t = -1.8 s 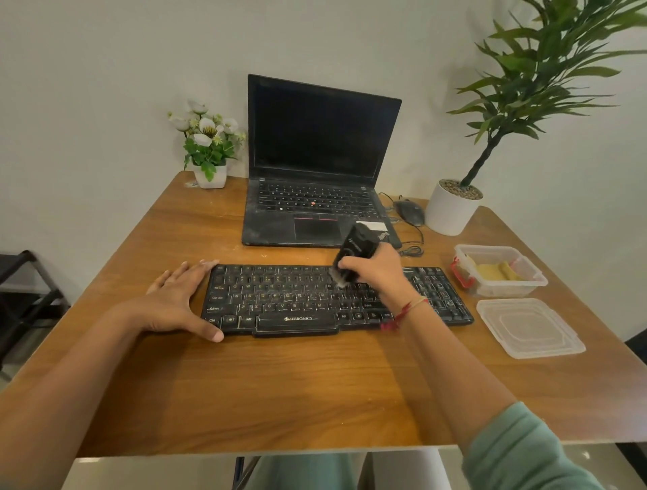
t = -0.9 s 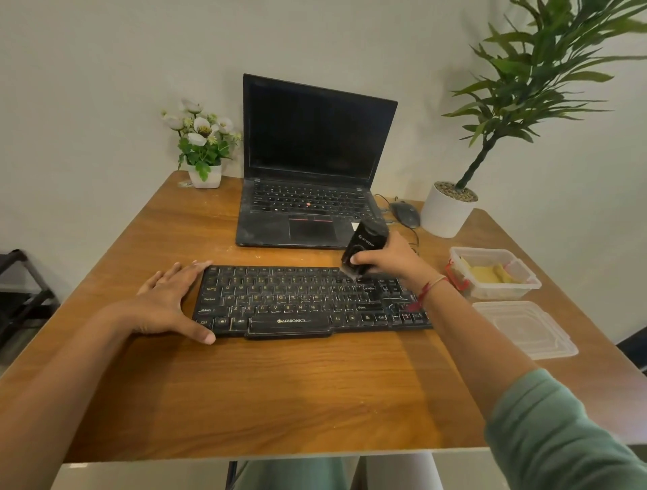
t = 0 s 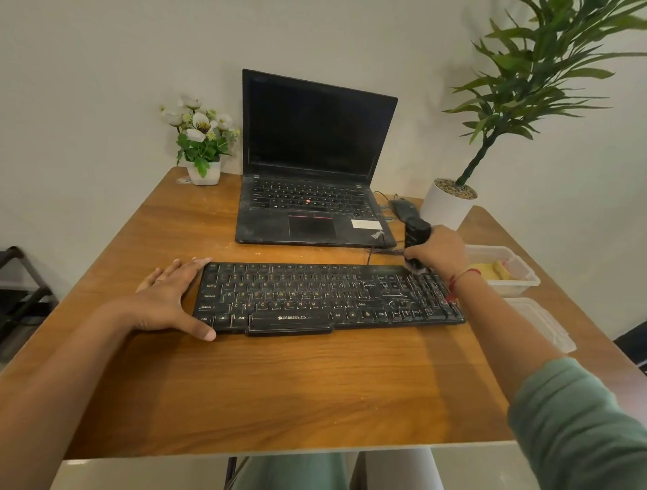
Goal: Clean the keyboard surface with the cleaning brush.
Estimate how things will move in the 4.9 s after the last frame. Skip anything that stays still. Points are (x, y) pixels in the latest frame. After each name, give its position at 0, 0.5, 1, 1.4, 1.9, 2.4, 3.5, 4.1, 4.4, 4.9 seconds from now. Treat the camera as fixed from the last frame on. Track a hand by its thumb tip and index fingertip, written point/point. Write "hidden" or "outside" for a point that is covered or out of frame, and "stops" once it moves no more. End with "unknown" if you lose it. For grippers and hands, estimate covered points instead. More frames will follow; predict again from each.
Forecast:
black keyboard cleaning brush: (417, 243) (412, 247) (385, 249) (364, 249) (368, 249) (386, 247) (353, 264) (358, 254) (338, 266) (356, 261)
right hand: (405, 254)/(417, 250) (407, 268)/(405, 247) (382, 270)/(378, 246) (365, 269)/(366, 246) (363, 266)/(370, 250) (378, 264)/(391, 253) (341, 281)/(356, 276) (345, 268)/(362, 268) (325, 284)/(338, 280) (342, 276)/(354, 272)

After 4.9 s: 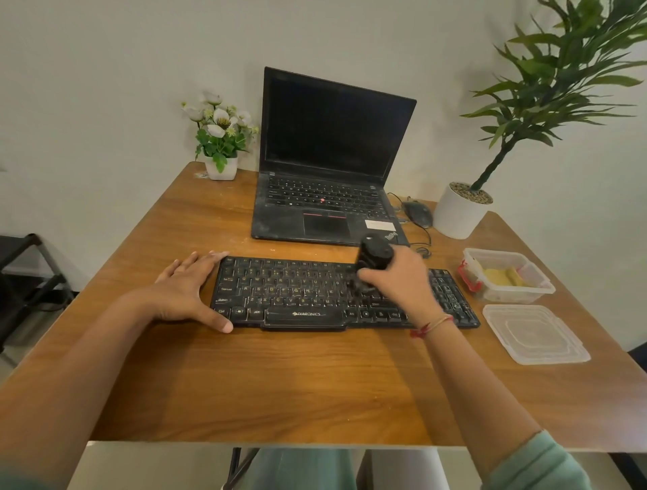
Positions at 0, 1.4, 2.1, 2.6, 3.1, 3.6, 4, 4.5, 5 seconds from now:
black keyboard cleaning brush: (372, 261) (229, 255) (228, 276) (266, 252) (268, 275) (270, 270) (260, 268) (244, 291) (247, 267)
right hand: (357, 276)/(370, 271) (218, 273)/(232, 262) (213, 301)/(224, 285) (254, 270)/(271, 263) (256, 297)/(272, 289) (257, 290)/(273, 282) (250, 286)/(269, 281) (234, 315)/(249, 308) (235, 288)/(252, 281)

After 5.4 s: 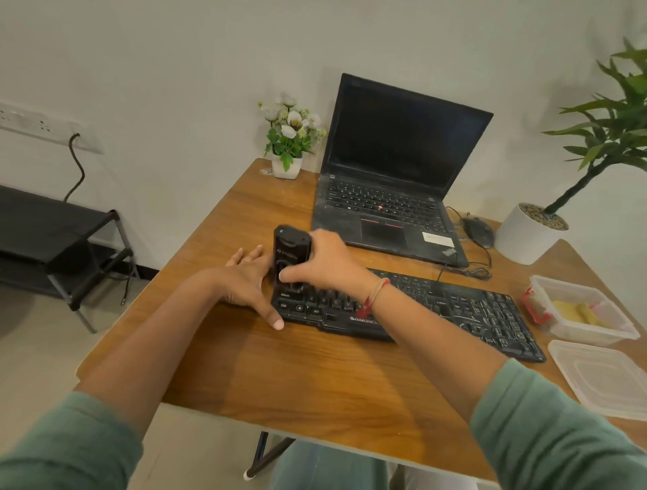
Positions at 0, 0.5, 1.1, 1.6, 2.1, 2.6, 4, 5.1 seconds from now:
black keyboard cleaning brush: (291, 257) (276, 264) (365, 259) (375, 262) (371, 273) (358, 279) (395, 270) (334, 298)
right hand: (281, 275)/(294, 263) (269, 289)/(277, 268) (351, 274)/(363, 264) (360, 278)/(373, 267) (359, 285)/(377, 285) (345, 297)/(356, 286) (381, 287)/(392, 275) (321, 320)/(333, 309)

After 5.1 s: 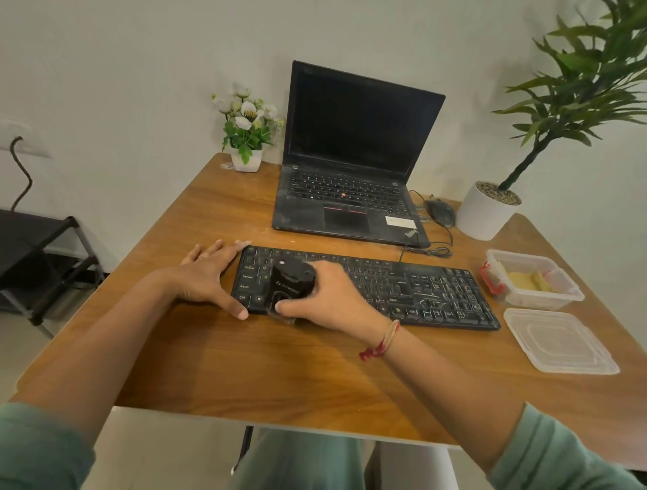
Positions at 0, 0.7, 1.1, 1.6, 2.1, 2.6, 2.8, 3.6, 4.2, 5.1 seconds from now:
black keyboard cleaning brush: (289, 286) (347, 278) (359, 275) (376, 257) (366, 275) (385, 272) (392, 268) (379, 279) (388, 276) (392, 285)
right hand: (276, 308)/(289, 297) (335, 295)/(354, 292) (346, 294)/(359, 285) (362, 270)/(373, 261) (354, 293)/(369, 286) (371, 288)/(384, 280) (376, 280)/(389, 273) (367, 297)/(381, 290) (373, 293)/(386, 285) (377, 302)/(390, 295)

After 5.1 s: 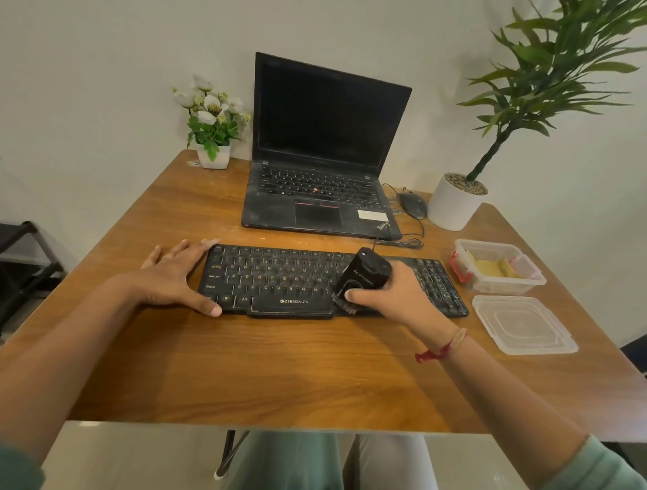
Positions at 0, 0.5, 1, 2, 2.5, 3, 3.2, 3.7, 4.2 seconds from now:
black keyboard cleaning brush: (361, 278) (383, 263) (370, 273) (386, 266) (372, 275) (394, 265) (372, 275) (405, 266) (392, 280)
right hand: (347, 295)/(360, 288) (365, 274)/(375, 261) (354, 288)/(365, 277) (368, 276)/(380, 268) (357, 292)/(367, 280) (374, 275)/(387, 261) (358, 289)/(368, 282) (388, 276)/(401, 282) (373, 294)/(384, 295)

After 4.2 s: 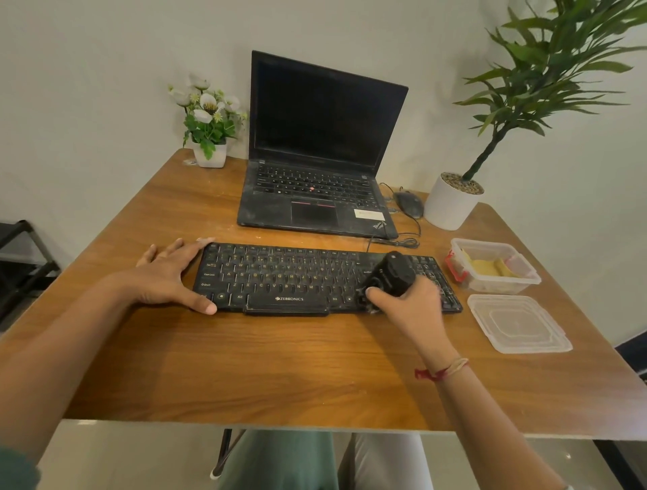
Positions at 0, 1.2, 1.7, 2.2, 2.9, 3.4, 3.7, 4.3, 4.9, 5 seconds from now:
black keyboard cleaning brush: (387, 279) (368, 271) (432, 269) (397, 260) (392, 256) (407, 247) (403, 249) (388, 254) (423, 249) (401, 255)
right hand: (368, 293)/(379, 293) (350, 288)/(365, 294) (410, 278)/(425, 277) (381, 271)/(393, 266) (379, 267)/(392, 264) (392, 254)/(405, 252) (387, 259)/(399, 253) (375, 263)/(389, 261) (408, 259)/(421, 261) (385, 267)/(398, 262)

